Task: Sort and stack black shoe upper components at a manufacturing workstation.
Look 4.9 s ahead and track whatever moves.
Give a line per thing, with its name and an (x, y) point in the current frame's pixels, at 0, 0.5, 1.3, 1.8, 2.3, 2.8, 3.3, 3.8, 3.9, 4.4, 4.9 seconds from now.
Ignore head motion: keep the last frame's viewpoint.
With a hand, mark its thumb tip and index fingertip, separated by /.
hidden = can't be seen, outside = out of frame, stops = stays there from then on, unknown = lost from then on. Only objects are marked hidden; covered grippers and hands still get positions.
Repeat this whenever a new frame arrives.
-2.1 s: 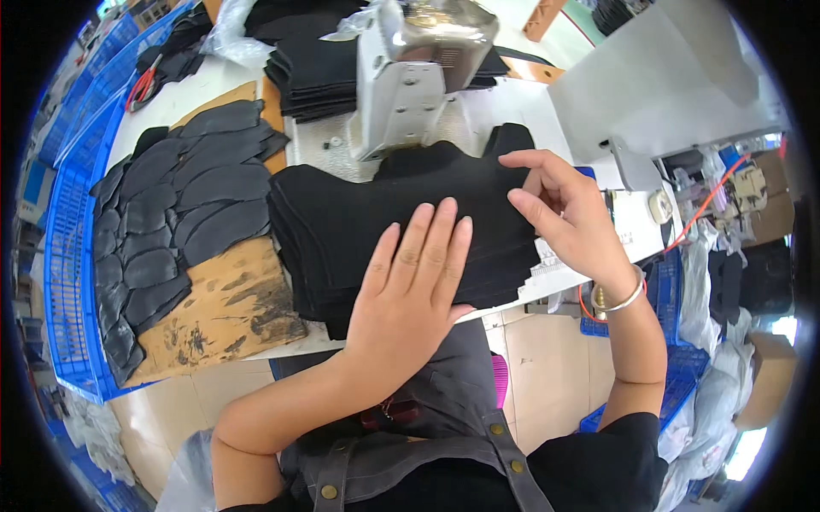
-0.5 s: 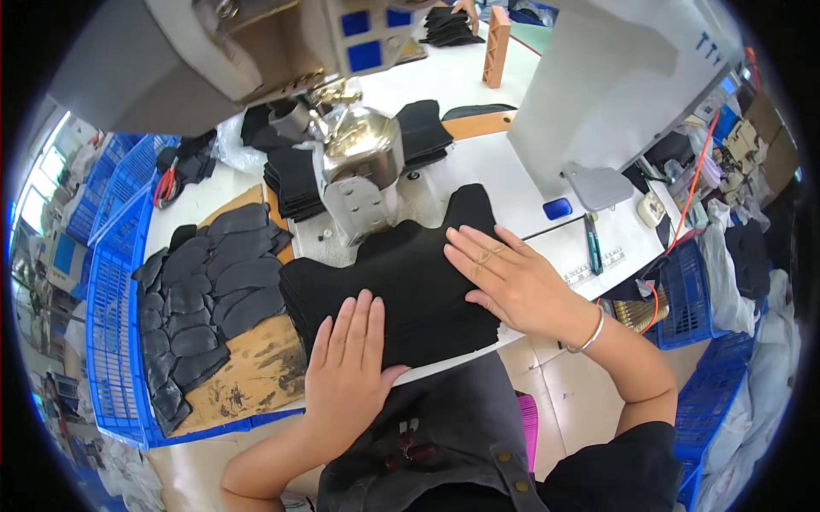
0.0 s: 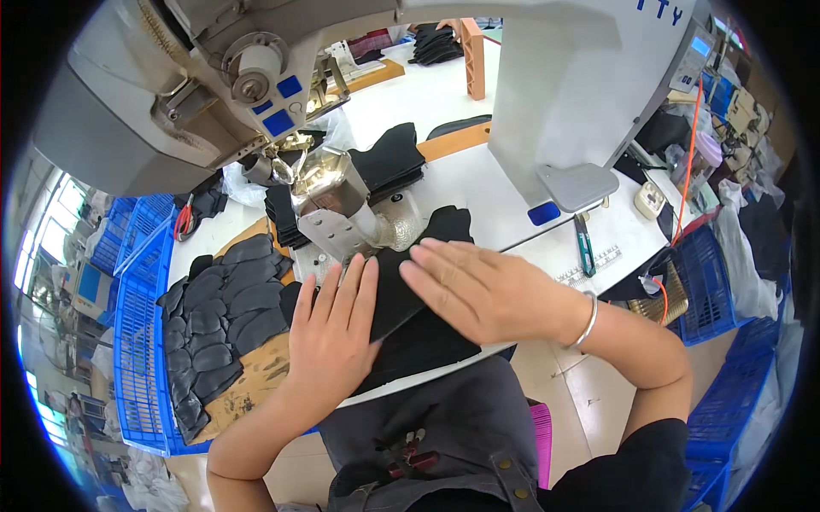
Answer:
black fabric shoe upper panel: (382, 289) (161, 246) (358, 172) (361, 169) (361, 166) (305, 200) stops
small black oval reinforcement piece: (260, 298) (260, 298) (260, 298) (260, 298) (260, 298) (260, 298) (260, 298) (261, 298) (260, 285) (151, 296) (293, 309)
left hand: (371, 325)/(360, 269) (153, 272)/(154, 238) (309, 172)/(307, 150) (331, 178)/(317, 151) (328, 161)/(317, 156) (310, 174)/(301, 159) (265, 309)/(256, 284) (267, 301)/(266, 294) (263, 289)/(261, 281) (172, 295)/(174, 289) (315, 314)/(321, 295)
right hand: (450, 298)/(417, 268) (508, 286)/(507, 231) (505, 286)/(504, 251) (505, 286)/(505, 258) (506, 285)/(507, 260) (518, 277)/(511, 258) (526, 267)/(516, 253) (528, 264)/(518, 253) (530, 263)/(521, 253) (545, 265)/(536, 242) (382, 325)/(380, 304)

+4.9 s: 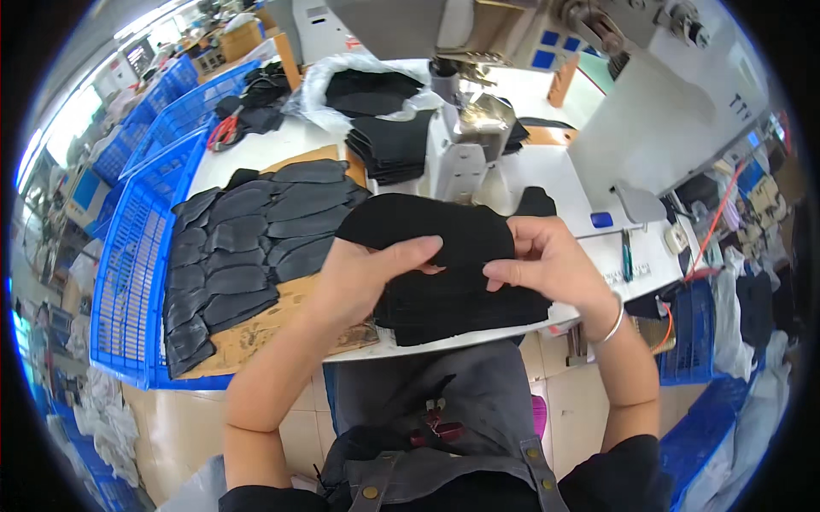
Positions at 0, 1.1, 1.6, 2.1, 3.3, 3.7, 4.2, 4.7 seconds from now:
small black oval reinforcement piece: (429, 230) (482, 260) (489, 262) (487, 261) (475, 268) (499, 264) (495, 268) hidden
left hand: (433, 245)/(436, 228) (484, 276)/(439, 258) (484, 282)/(438, 260) (483, 276)/(452, 254) (446, 277)/(422, 259) (488, 340)/(488, 269) (490, 337)/(503, 277) (504, 329)/(493, 254)
right hand: (485, 272)/(481, 253) (501, 278)/(515, 267) (502, 279)/(515, 265) (497, 284)/(516, 264) (500, 282)/(522, 261) (507, 261)/(532, 258) (530, 255)/(545, 258) (522, 272)/(514, 233)

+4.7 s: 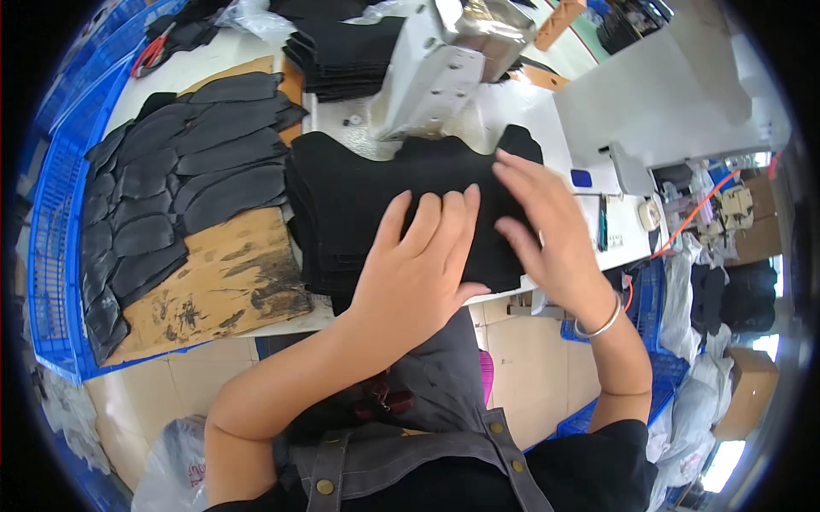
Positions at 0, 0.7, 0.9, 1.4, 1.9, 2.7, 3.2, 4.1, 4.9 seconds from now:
black fabric shoe upper panel: (410, 192) (365, 199) (182, 26) (364, 33) stops
small black oval reinforcement piece: (237, 87) (237, 87) (237, 87) (245, 88) (249, 89) (413, 198) (503, 179) (458, 202) (459, 201)
left hand: (472, 294)/(468, 202) (315, 234)/(318, 151) (173, 91)/(168, 63) (319, 38)/outside (222, 90)/(217, 81) (421, 173)/(386, 186) (490, 233)/(472, 193) (462, 231)/(398, 212) (458, 231)/(405, 216)
right hand: (499, 228)/(499, 180) (533, 251)/(552, 180) (554, 230)/(567, 185) (550, 222)/(554, 183) (544, 223)/(545, 192) (467, 229)/(426, 211) (516, 187)/(505, 173) (479, 230)/(486, 196) (478, 229)/(485, 194)

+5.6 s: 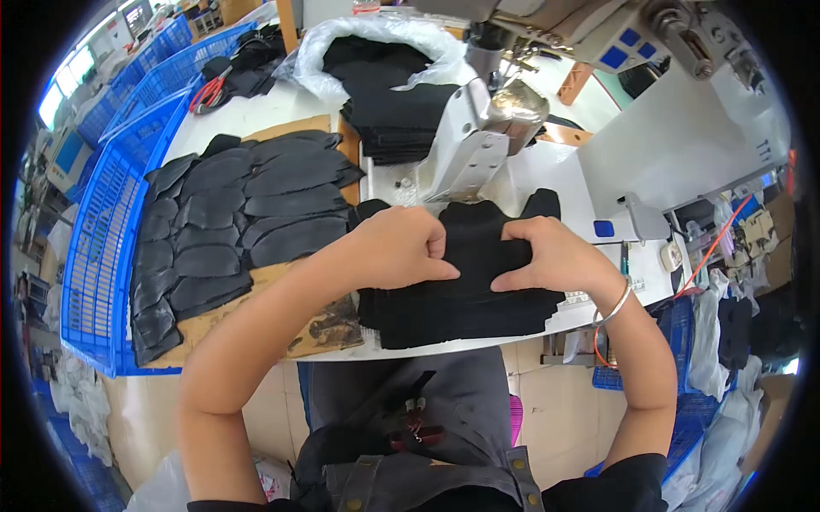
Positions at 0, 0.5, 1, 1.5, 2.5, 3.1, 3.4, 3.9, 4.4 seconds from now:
black fabric shoe upper panel: (468, 228) (468, 228) (468, 228) (468, 228) (468, 228) (374, 223) (329, 62) (405, 110) (412, 106)
small black oval reinforcement piece: (471, 256) (472, 262) (486, 262) (499, 266) hidden hidden hidden hidden hidden
left hand: (449, 278)/(421, 267) (451, 280)/(420, 268) (445, 309)/(464, 241) (485, 345)/(509, 277) (464, 351)/(455, 268) (255, 265)/(293, 187) (247, 105)/(274, 57) (406, 113)/(406, 114) (327, 170)/(317, 149)
right hand: (498, 287)/(507, 244) (501, 288)/(516, 251) (501, 286)/(508, 245) (529, 254)/(552, 258) (527, 288)/(519, 232) (546, 275)/(553, 225) (559, 260)/(577, 218) (556, 263)/(566, 230) (566, 261)/(567, 230)

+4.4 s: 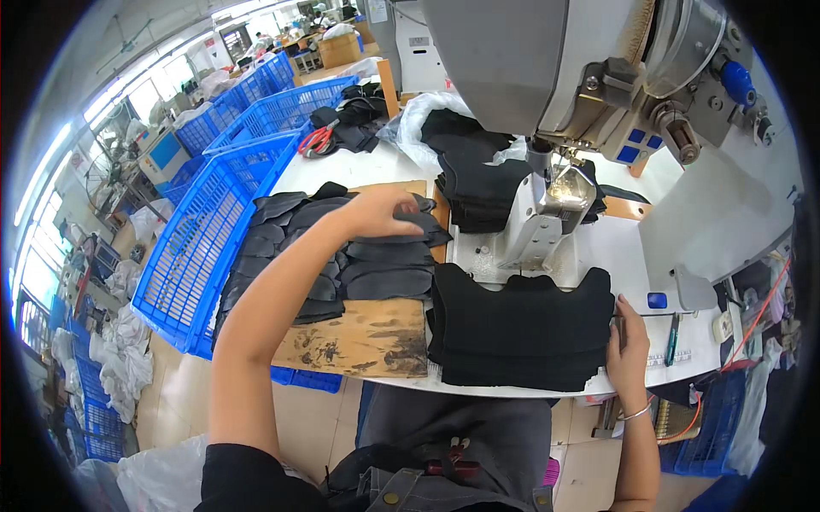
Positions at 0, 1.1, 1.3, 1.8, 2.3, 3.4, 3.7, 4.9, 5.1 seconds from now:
small black oval reinforcement piece: (410, 224) (312, 188) (398, 220) (532, 311) (536, 326) (536, 324) (538, 325) (524, 332) (530, 333)
left hand: (418, 229)/(411, 210) (297, 182)/(303, 182) (368, 205)/(380, 197) (505, 305)/(509, 288) (527, 344)/(489, 328) (528, 340)/(497, 317) (528, 342)/(499, 315) (499, 342)/(483, 324) (487, 341)/(484, 316)
right hand: (617, 330)/(621, 300) (626, 332)/(626, 306) (581, 347)/(607, 298) (559, 323)/(557, 313) (545, 344)/(560, 330) (547, 344)/(562, 328) (547, 346)/(563, 326) (543, 353)/(567, 325) (544, 354)/(569, 327)

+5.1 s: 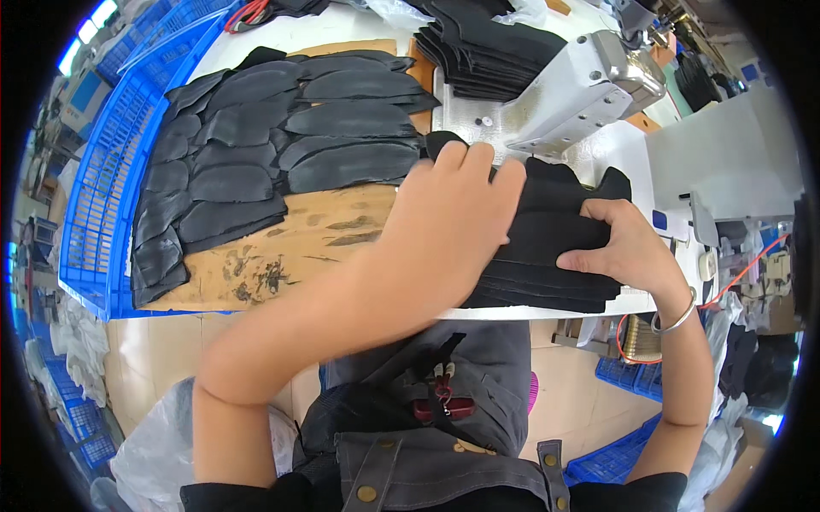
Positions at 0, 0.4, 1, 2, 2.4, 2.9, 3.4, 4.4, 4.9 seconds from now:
black fabric shoe upper panel: (545, 198) (545, 198) (545, 198) (562, 207) (345, 11) (508, 33) stops
small black oval reinforcement piece: (545, 237) (568, 236) (566, 232) hidden hidden hidden hidden hidden hidden
small black oval reinforcement piece: (348, 120) (348, 120) (348, 120) (348, 120) (348, 120) (356, 124) (364, 127) (345, 125) (581, 219)
left hand: (500, 246)/(495, 210) (543, 314)/(557, 226) (540, 314)/(577, 245) (523, 265)/(539, 191) (233, 69)/outside (516, 46)/(527, 11) (387, 145)/(382, 118) (288, 137)/(348, 103) (551, 236)/(524, 234)
right hand: (564, 265)/(588, 234) (580, 251)/(605, 244) (600, 240)/(616, 257) (606, 250)/(603, 200) (632, 261)/(657, 225) (625, 256)/(636, 227) (628, 254)/(630, 235) (617, 278)/(654, 212) (587, 228)/(582, 222)

